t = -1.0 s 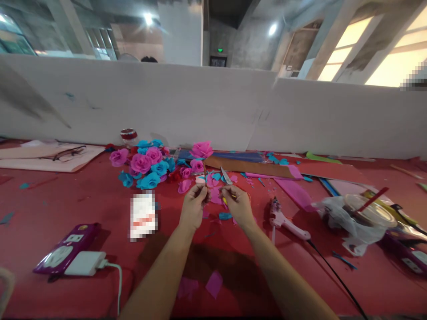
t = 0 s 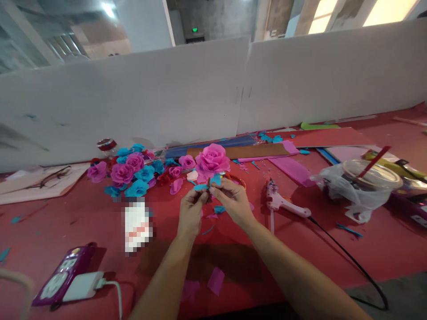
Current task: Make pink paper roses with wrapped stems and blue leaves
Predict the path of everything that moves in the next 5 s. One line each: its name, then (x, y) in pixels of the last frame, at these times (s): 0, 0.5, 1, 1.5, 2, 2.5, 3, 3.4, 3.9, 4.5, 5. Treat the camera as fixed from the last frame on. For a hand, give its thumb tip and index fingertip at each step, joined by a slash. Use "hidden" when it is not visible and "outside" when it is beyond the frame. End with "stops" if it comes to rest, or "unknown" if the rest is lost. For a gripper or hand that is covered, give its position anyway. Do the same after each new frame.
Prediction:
pink paper rose with stem and blue leaves: (213, 164) (191, 151) (196, 151) (202, 150) (207, 150) (208, 150) (208, 149) (202, 149) (198, 149) (214, 151) (218, 152)
pink hot glue gun: (280, 201) (280, 201) (276, 199) (262, 192) (238, 192) (238, 192) (238, 191) (263, 189) (270, 191) (277, 192) (277, 192)
left hand: (208, 193)/(208, 192) (201, 188)/(201, 189) (198, 189)/(199, 190) (202, 189)/(202, 189) (206, 190)/(205, 189) (206, 191)/(205, 189) (207, 191)/(206, 190) (201, 190)/(201, 189) (199, 189)/(200, 190) (210, 193)/(209, 192) (212, 193)/(211, 191)
right hand: (212, 190)/(208, 189) (222, 184)/(216, 179) (291, 215)/(284, 199) (255, 205)/(247, 206) (234, 203)/(232, 207) (233, 202)/(231, 205) (233, 203)/(232, 208) (261, 202)/(261, 194) (260, 192)/(253, 184) (214, 185)/(210, 184) (216, 184)/(212, 184)

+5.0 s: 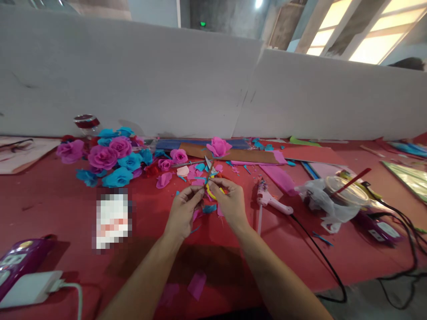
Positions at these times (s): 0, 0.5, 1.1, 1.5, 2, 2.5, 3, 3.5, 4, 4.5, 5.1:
pink paper rose with stem and blue leaves: (218, 150) (221, 152) (208, 146) (210, 159) (196, 150) (216, 158) (214, 160) (222, 164) (222, 162) (215, 154) (216, 153)
left hand: (206, 192)/(205, 189) (206, 192)/(204, 190) (201, 189)/(199, 187) (194, 186)/(193, 182) (192, 185)/(190, 184) (205, 193)/(203, 191) (203, 193)/(202, 190) (205, 194)/(205, 191) (205, 194)/(203, 193) (203, 192)/(202, 190) (202, 192)/(201, 189)
right hand: (211, 182)/(206, 182) (214, 184)/(214, 187) (222, 179)/(220, 180) (221, 193)/(214, 190) (212, 189)/(209, 189) (210, 188)/(211, 187) (209, 188)/(206, 184) (207, 190)/(206, 188) (206, 190)/(205, 192) (210, 187)/(206, 186) (213, 185)/(209, 180)

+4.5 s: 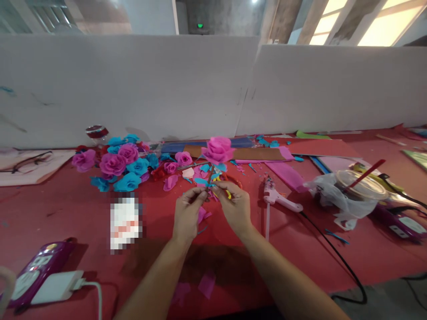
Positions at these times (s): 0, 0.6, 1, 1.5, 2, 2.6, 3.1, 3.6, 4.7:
pink paper rose with stem and blue leaves: (218, 155) (219, 154) (217, 156) (221, 159) (208, 151) (219, 154) (213, 159) (208, 162) (219, 168)
left hand: (208, 193)/(207, 191) (207, 193)/(206, 190) (207, 194)/(207, 191) (208, 195)/(207, 192) (200, 189)/(199, 185) (209, 194)/(207, 189) (206, 193)/(204, 187) (197, 192)/(196, 190) (187, 185)/(191, 184)
right hand: (214, 188)/(210, 187) (218, 186)/(213, 181) (215, 188)/(208, 188) (212, 189)/(211, 191) (224, 183)/(222, 186) (214, 190)/(209, 189) (209, 191)/(207, 191) stops

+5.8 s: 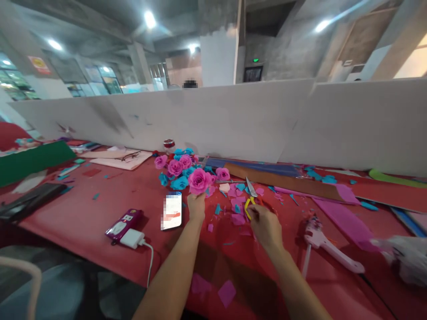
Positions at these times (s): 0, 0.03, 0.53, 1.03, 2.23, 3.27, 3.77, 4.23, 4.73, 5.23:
pink paper rose with stem and blue leaves: hidden hidden (213, 180) (236, 178) (256, 176) (263, 177) (234, 172) (223, 168) (226, 169) (243, 169)
right hand: (251, 211)/(247, 212) (251, 210)/(247, 212) (252, 208)/(253, 214) (253, 203)/(248, 202) (271, 197)/(271, 198) (294, 196)/(285, 203) (251, 200)/(249, 203) (291, 213)/(292, 230) (288, 233)/(286, 241) outside/(378, 317)

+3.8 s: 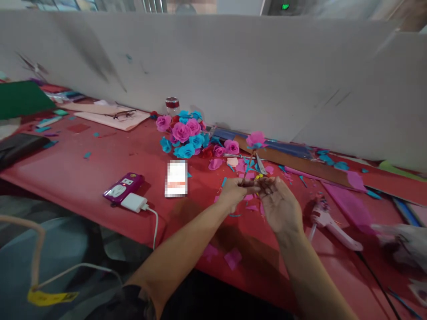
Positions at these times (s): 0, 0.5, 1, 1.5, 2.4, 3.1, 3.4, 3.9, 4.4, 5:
pink paper rose with stem and blue leaves: (256, 144) (244, 137) (247, 139) (269, 142) (281, 150) (288, 155) (289, 155) (290, 155) (289, 154) (284, 147)
pink hot glue gun: (326, 220) (326, 220) (326, 220) (326, 220) (363, 234) (316, 199) (315, 198) (316, 196) (315, 195) (336, 211)
left hand: (265, 190)/(258, 186) (255, 181)/(247, 182) (249, 173)/(249, 174) (255, 178)/(255, 179) (252, 177)/(252, 181) (254, 180)/(254, 181) (254, 180)/(254, 180) (255, 180)/(254, 184) (256, 179)/(255, 183) (255, 177)/(254, 187)
right hand: (274, 177)/(269, 180) (327, 197)/(321, 213) (319, 217)/(309, 223) (396, 318)/(373, 288) (348, 236)/(345, 234) (306, 205)/(293, 200) (305, 203)/(291, 203) (305, 201)/(291, 201) (303, 200)/(290, 197) (331, 226)/(302, 214)

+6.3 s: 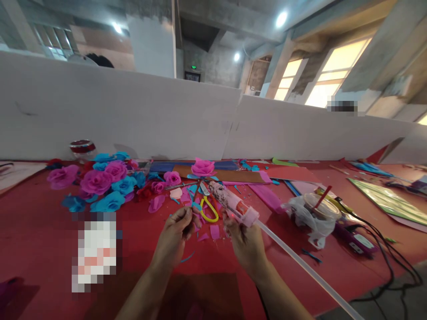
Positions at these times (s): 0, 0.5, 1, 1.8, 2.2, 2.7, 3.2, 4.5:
right hand: (226, 213)/(216, 212) (224, 211)/(215, 209) (223, 211)/(218, 222) (222, 212)/(219, 223) (225, 211)/(222, 222) (222, 213)/(216, 216) (225, 213)/(220, 218) (225, 213)/(222, 221)

